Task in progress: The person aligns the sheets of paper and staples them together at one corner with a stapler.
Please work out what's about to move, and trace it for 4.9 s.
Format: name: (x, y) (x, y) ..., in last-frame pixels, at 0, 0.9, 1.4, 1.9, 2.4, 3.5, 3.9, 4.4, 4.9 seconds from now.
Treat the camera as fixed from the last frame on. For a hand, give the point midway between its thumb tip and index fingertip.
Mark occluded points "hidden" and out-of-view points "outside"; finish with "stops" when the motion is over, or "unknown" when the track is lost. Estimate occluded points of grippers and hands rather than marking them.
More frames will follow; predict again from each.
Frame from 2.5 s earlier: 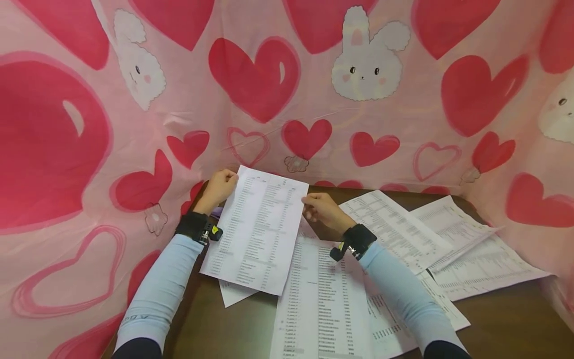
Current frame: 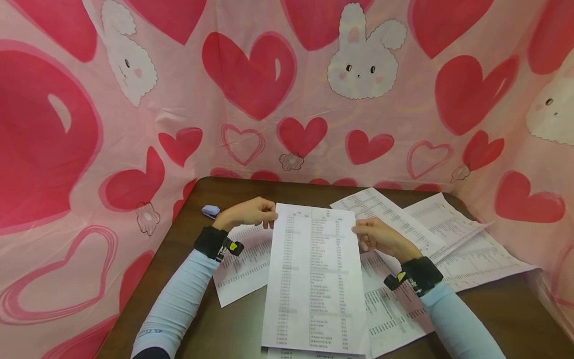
printed sheet of paper: (316, 273) (320, 285) (321, 292) (321, 296) stops
left hand: (270, 221) (276, 234) (276, 240) (278, 244) (278, 247) (278, 249) (277, 246) (275, 237) (270, 215)
right hand: (350, 233) (352, 245) (354, 253) (354, 256) (352, 258) (353, 262) (354, 257) (350, 245) (341, 234)

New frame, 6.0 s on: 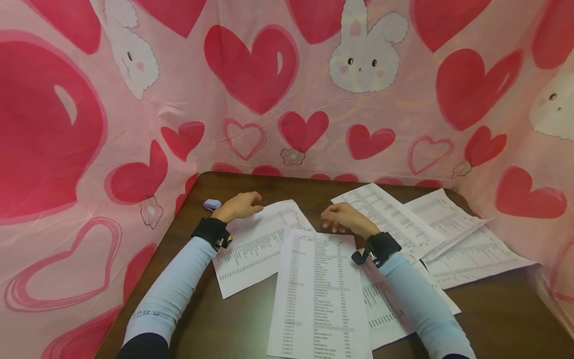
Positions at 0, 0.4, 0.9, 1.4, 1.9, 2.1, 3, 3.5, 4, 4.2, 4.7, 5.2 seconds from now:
printed sheet of paper: (259, 244) (259, 244) (259, 244) (259, 244) (259, 245) (258, 246) (260, 223) (258, 204) (260, 199) (261, 198) (266, 198) (278, 196)
left hand: (257, 205) (256, 207) (257, 210) (256, 213) (252, 218) (252, 217) (245, 192) (234, 174) (233, 170) (233, 169) (236, 171) (243, 178)
right hand: (318, 218) (314, 218) (309, 222) (306, 224) (306, 227) (305, 226) (313, 220) (311, 217) (302, 203) (305, 198) (307, 194) (321, 180)

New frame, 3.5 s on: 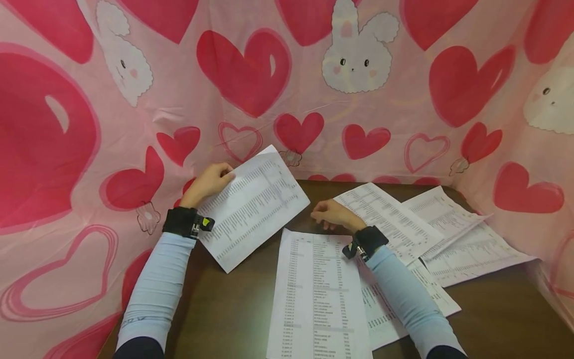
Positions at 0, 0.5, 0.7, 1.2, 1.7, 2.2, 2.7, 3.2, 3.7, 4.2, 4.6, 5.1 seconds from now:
printed sheet of paper: (251, 206) (253, 202) (255, 200) (260, 200) (272, 198) (278, 199) (294, 209) (306, 225) (313, 240) (314, 256) (317, 267) (319, 275)
left hand: (229, 177) (229, 173) (229, 172) (232, 174) (239, 181) (242, 182) (252, 197) (261, 217) (268, 232) (269, 247) (271, 256) (273, 264)
right hand: (309, 218) (298, 204) (301, 199) (303, 195) (317, 181) (322, 177) (333, 177) (341, 190) (350, 204) (348, 217) (346, 224) (348, 233)

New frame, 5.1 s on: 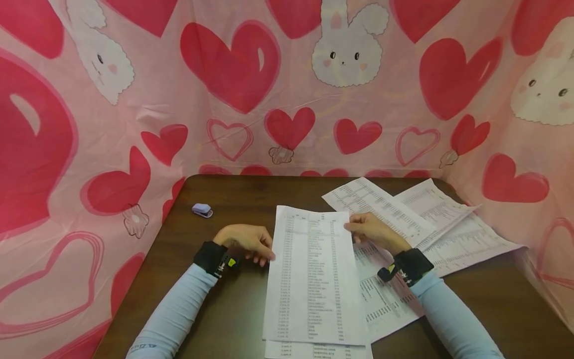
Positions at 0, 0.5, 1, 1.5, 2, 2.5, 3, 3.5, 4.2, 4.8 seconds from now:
printed sheet of paper: (314, 272) (315, 277) (316, 282) (315, 284) stops
left hand: (267, 263) (269, 268) (268, 273) (268, 274) (268, 267) (274, 250) (283, 234) (288, 231) (309, 230) (333, 233)
right hand: (342, 230) (341, 234) (341, 240) (342, 243) (345, 242) (350, 236) (360, 225) (374, 215) (397, 213) (409, 214)

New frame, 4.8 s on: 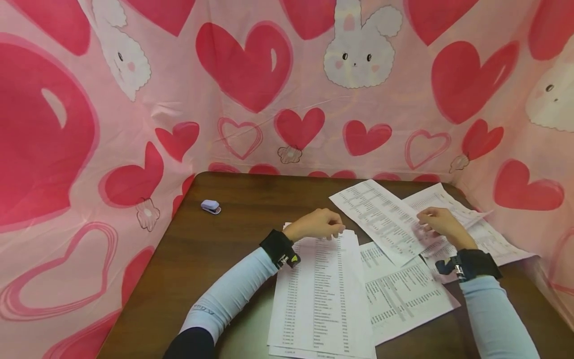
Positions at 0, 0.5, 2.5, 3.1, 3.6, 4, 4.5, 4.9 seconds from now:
printed sheet of paper: (385, 218) (385, 218) (389, 205) (393, 206) (390, 207) (384, 210) (382, 215) (394, 220)
left hand: (340, 233) (360, 246) (379, 240) (370, 238) (353, 232) (349, 230) (346, 216) (348, 203)
right hand: (417, 217) (424, 216) (421, 223) (420, 227) (414, 229) (409, 231) (404, 228) (394, 207)

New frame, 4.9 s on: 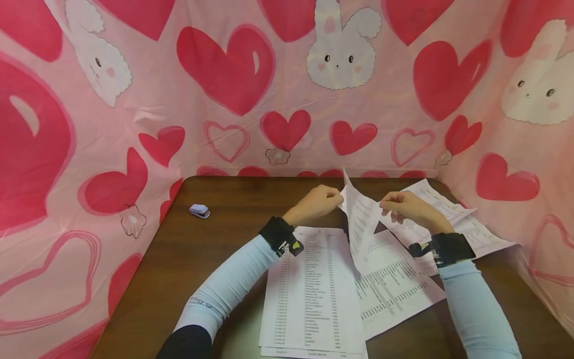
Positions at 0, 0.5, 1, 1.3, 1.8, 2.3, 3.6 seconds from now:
printed sheet of paper: (361, 221) (361, 214) (351, 209) (345, 208) (349, 201) (350, 194) hidden
left hand: (332, 204) (336, 190) (328, 182) (324, 178) (318, 178) (317, 197) unknown
right hand: (379, 207) (358, 174) (342, 168) (340, 172) (341, 173) (345, 163) unknown

